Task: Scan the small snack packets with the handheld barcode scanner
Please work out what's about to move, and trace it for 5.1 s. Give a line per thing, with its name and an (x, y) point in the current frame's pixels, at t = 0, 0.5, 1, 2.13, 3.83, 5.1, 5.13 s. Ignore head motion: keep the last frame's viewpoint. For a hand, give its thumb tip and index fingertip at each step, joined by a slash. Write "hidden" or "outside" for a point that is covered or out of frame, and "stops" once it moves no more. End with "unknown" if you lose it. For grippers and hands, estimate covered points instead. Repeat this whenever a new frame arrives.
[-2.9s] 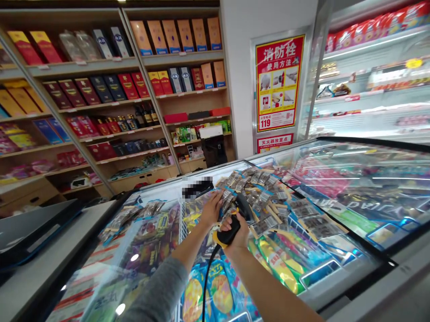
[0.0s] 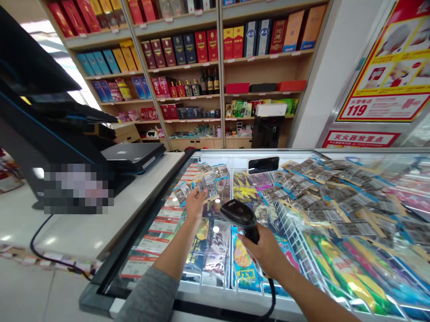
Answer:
black and yellow barcode scanner: (241, 217) (243, 217) (304, 199) (267, 200) (317, 199) (266, 198) (264, 198)
small blue-edged snack packet: (208, 187) (206, 185) (269, 175) hidden hidden hidden hidden
small blue-edged snack packet: hidden hidden hidden (220, 166) (284, 189) hidden hidden
left hand: (207, 189)/(206, 188) (209, 189)/(207, 187) (266, 179)/(261, 172) (224, 167)/(217, 170) (277, 193)/(274, 187) unknown
right hand: (237, 236)/(242, 237) (237, 233)/(243, 234) (306, 193)/(298, 196) (264, 195)/(260, 198) (316, 193)/(309, 196) (260, 196)/(257, 198) (258, 198)/(255, 200)

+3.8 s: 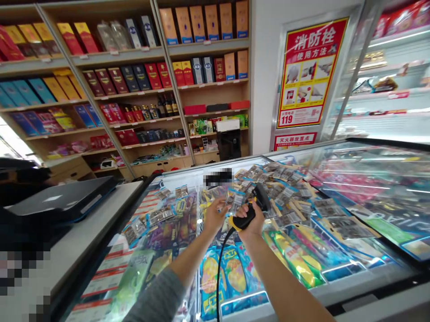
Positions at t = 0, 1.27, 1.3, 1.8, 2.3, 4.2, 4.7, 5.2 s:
black and yellow barcode scanner: (254, 205) (215, 215) (213, 216) (192, 239) (193, 237) (218, 223) (200, 245) (192, 243)
small blue-edged snack packet: hidden (182, 202) (182, 202) (167, 219) (167, 221) hidden hidden hidden
right hand: (251, 200)/(250, 204) (207, 216)/(209, 217) (206, 218)/(208, 219) (188, 257)/(194, 255) (189, 258)/(194, 256) (214, 221)/(213, 220) (191, 246)/(195, 244) (186, 261)/(193, 261)

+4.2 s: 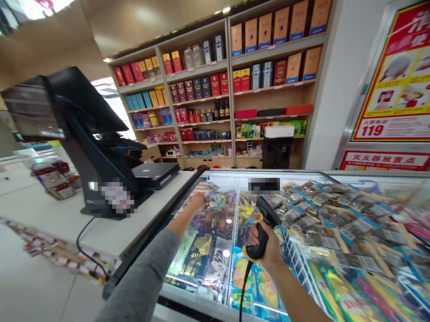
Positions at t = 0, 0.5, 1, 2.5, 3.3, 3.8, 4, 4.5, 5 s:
black and yellow barcode scanner: (263, 224) (243, 236) (234, 232) (259, 226) (304, 218) (260, 221) (229, 224) (230, 228) (227, 227)
small blue-edged snack packet: hidden (212, 208) (209, 209) (214, 208) (279, 203) hidden hidden hidden hidden
small blue-edged snack packet: (189, 208) (189, 208) (189, 208) (189, 208) (189, 208) (188, 203) (188, 208) (210, 202) (208, 206)
right hand: (261, 220)/(258, 220) (237, 233)/(237, 234) (229, 245)/(233, 248) (253, 223)/(252, 227) (307, 211)/(299, 219) (260, 215)/(257, 221) (227, 218)/(227, 225) (221, 227)/(225, 229) (222, 239)/(226, 242)

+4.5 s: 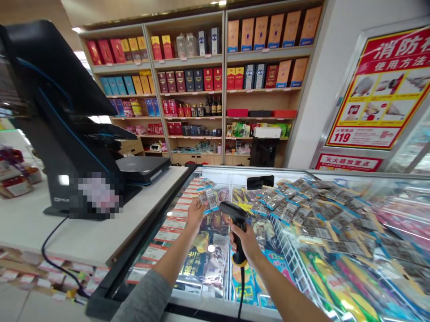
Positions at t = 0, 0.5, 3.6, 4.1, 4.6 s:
black and yellow barcode scanner: (236, 224) (232, 223) hidden (296, 223) (345, 225)
small blue-edged snack packet: hidden hidden (212, 205) (243, 212) (320, 205)
left hand: (209, 201)/(205, 201) (211, 205)/(205, 205) (215, 204)/(213, 205) (241, 213)/(238, 210) (309, 205)/(312, 198)
right hand: (229, 224)/(230, 226) (229, 236)/(231, 239) unknown

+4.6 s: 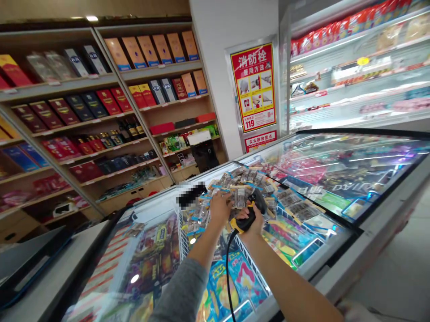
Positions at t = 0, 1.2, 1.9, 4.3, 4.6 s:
black and yellow barcode scanner: (251, 209) (176, 239) (175, 255) (228, 211) (245, 202)
small blue-edged snack packet: hidden (144, 230) (159, 263) (168, 239) (226, 187)
left hand: (231, 202)/(232, 193) (146, 229)/(150, 226) (168, 273)/(151, 252) (166, 243)/(157, 232) (222, 194)/(221, 188)
right hand: (251, 203)/(248, 204) (170, 235)/(176, 243) (168, 255)/(172, 258) (225, 209)/(225, 212) (245, 197)/(241, 202)

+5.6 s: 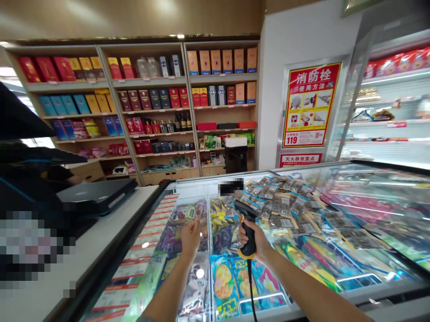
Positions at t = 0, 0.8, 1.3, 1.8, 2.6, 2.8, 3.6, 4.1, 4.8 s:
black and yellow barcode scanner: (247, 224) (251, 221) (278, 203) (281, 205) (230, 230) (227, 235) (226, 234) (202, 234) (152, 236)
small blue-edged snack packet: hidden hidden (245, 210) (228, 213) (198, 217) (198, 217) (199, 218) (178, 214) (142, 229)
left hand: (200, 216)/(199, 234) (202, 223)/(207, 234) (235, 213)/(236, 205) unknown
right hand: (244, 221)/(244, 226) (249, 218)/(248, 218) (275, 200)/(273, 202) (280, 199)/(279, 201) (224, 243)/(230, 243) (223, 249)/(228, 248) (223, 252)/(226, 251) (197, 232)/(199, 236) (148, 228)/(149, 236)

